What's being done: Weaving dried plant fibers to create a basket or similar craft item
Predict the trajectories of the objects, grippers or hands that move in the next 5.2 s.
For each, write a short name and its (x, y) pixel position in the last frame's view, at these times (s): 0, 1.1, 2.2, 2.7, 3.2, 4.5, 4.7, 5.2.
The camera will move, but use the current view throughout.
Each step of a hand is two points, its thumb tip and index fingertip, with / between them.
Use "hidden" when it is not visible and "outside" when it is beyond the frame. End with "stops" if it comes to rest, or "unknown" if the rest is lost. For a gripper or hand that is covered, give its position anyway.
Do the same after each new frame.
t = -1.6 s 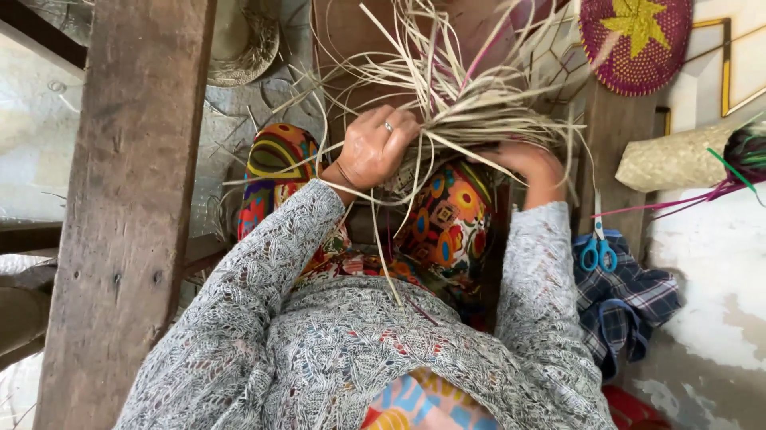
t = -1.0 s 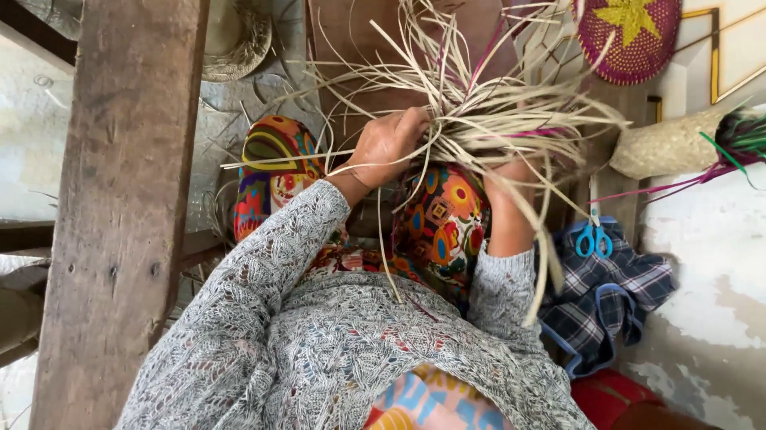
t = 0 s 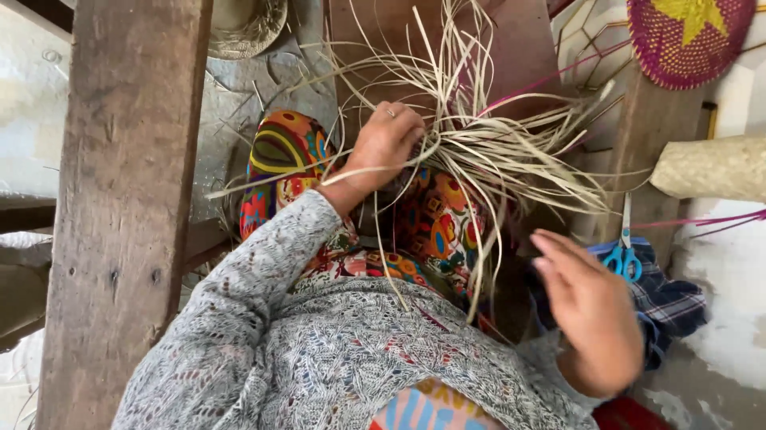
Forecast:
unfinished woven basket with loose straw and magenta fibers: (443, 141) (435, 138) (430, 140) (432, 133) (436, 128) (440, 128) stops
left hand: (420, 129)/(419, 131) (413, 134)/(409, 129) (409, 129)/(415, 131) (410, 135)/(416, 132) (409, 137)/(419, 122) (418, 145)/(430, 116) (416, 131)/(417, 123) (421, 119)/(417, 122)
right hand: (536, 266)/(533, 234) (452, 168)/(449, 165) (406, 157)/(398, 154) (427, 138)/(427, 139) (432, 114)/(428, 114) (440, 114)/(437, 119) (435, 123)/(431, 117) (442, 126)/(442, 124)

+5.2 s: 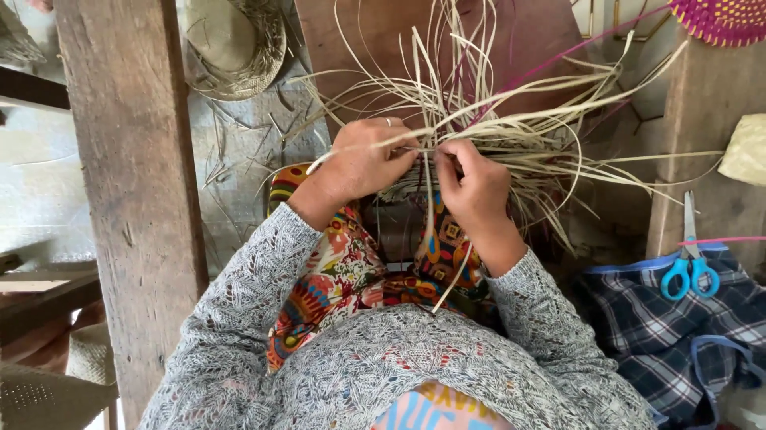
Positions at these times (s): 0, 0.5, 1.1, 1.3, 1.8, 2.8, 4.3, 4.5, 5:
left hand: (414, 151)/(411, 155) (408, 144)/(419, 148) (415, 147)/(421, 141) (414, 142)/(418, 138) (416, 155)/(417, 141) (418, 151)/(421, 151) (418, 153)/(419, 153) (419, 156)/(416, 154) (398, 158)/(414, 166)
right hand: (440, 153)/(438, 152) (545, 197)/(546, 181) (422, 136)/(416, 123) (418, 130)/(419, 126) (415, 118)/(427, 119) (436, 148)/(443, 146) (432, 147)/(426, 138) (431, 149)/(425, 144) (425, 144)/(424, 143)

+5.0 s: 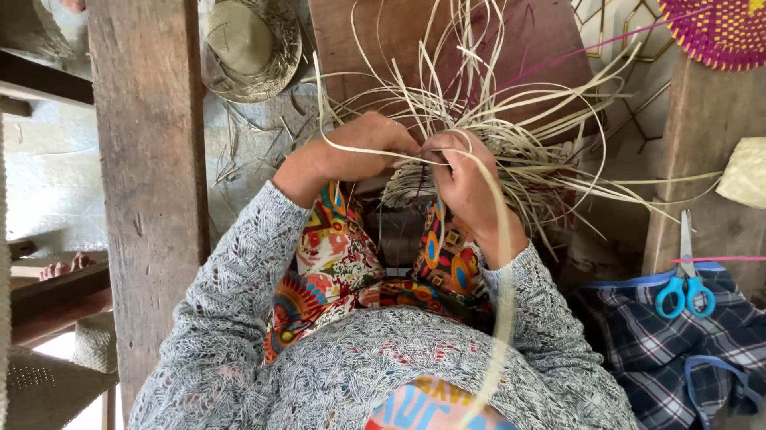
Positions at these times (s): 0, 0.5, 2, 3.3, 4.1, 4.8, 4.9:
left hand: (399, 162)/(414, 170) (418, 157)/(420, 153) (425, 157)/(424, 157) (423, 156)/(423, 151) (425, 158)/(422, 155) (432, 155)/(434, 148) (429, 154)/(431, 147)
right hand: (426, 150)/(424, 148) (426, 148)/(425, 141) (447, 170)/(446, 165) (425, 180)/(429, 174) (456, 151)/(454, 152) (444, 147)/(450, 145) (439, 172)/(440, 175)

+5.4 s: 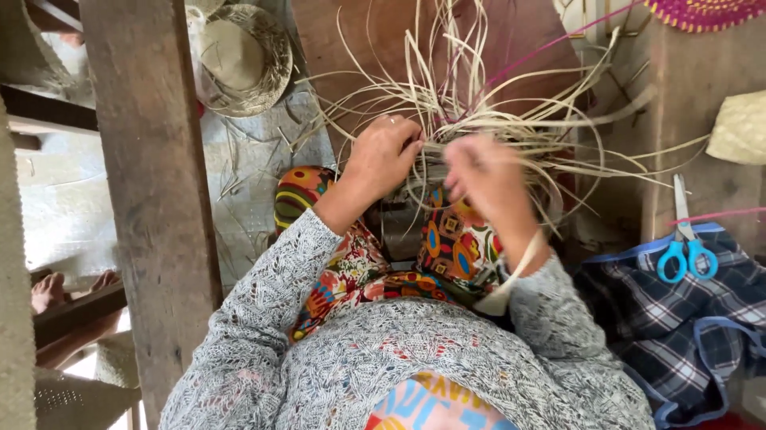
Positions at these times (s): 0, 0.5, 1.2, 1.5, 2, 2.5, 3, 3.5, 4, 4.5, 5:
left hand: (421, 149)/(417, 143) (423, 146)/(418, 143) (428, 145)/(423, 141) (426, 142)/(429, 136) (433, 148)/(430, 141) (433, 159)/(434, 153) (427, 150)/(424, 140) (432, 151)/(431, 138) (417, 177)/(391, 188) (417, 140)/(415, 142) (409, 156)/(403, 152)
right hand: (454, 147)/(446, 151) (425, 159)/(425, 157) (465, 146)/(479, 145) (433, 141)/(435, 130) (463, 117)/(465, 124) (432, 190)/(432, 190) (628, 146)/(498, 154) (434, 137)/(435, 134) (435, 181)/(428, 166) (435, 143)/(436, 119) (421, 150)/(427, 131)

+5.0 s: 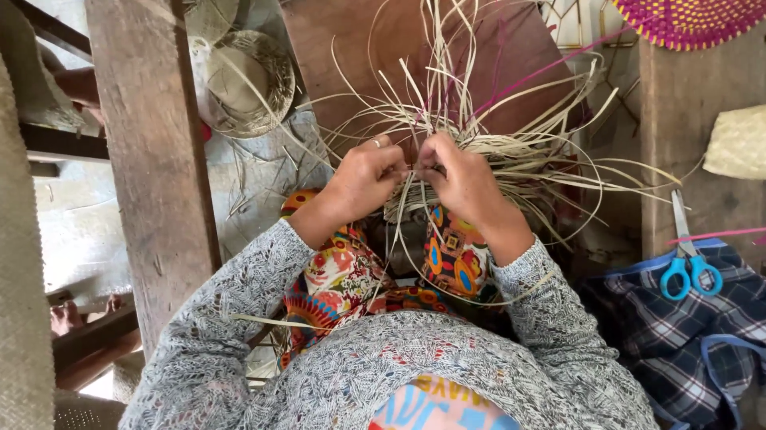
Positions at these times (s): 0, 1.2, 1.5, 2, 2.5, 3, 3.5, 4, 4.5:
left hand: (406, 179)/(400, 176) (409, 186)/(413, 182) (414, 191)/(416, 188) (412, 187)/(413, 184) (415, 183)/(421, 176) (410, 169)/(414, 162) (415, 175)/(419, 167) (416, 173)/(421, 167) (411, 185)/(406, 180)
right hand: (417, 173)/(422, 155) (417, 192)/(413, 191) (426, 179)/(421, 176) (434, 175)/(427, 169) (438, 177)/(438, 170) (543, 180)/(547, 173) (440, 148)/(436, 158) (421, 164)/(423, 160) (418, 144)/(421, 147)

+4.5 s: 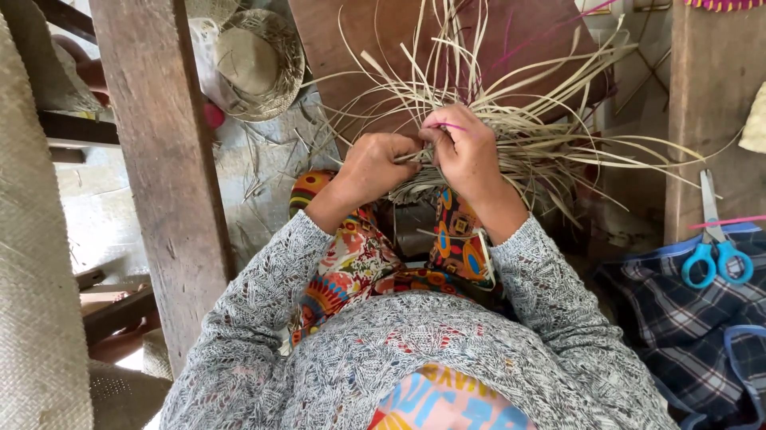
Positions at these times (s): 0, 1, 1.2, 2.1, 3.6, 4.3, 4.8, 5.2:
left hand: (418, 167)/(413, 162) (423, 154)/(427, 150) (422, 154)/(424, 151) (427, 161)/(418, 159) (420, 154)/(425, 145) (425, 151)/(424, 149) stops
right hand: (423, 124)/(426, 127) (433, 135)/(435, 132) (431, 138)/(427, 134) (426, 122)/(428, 128) (424, 146)/(424, 123) (428, 143)/(436, 114) (437, 158)/(441, 156) (579, 175)/(579, 169)

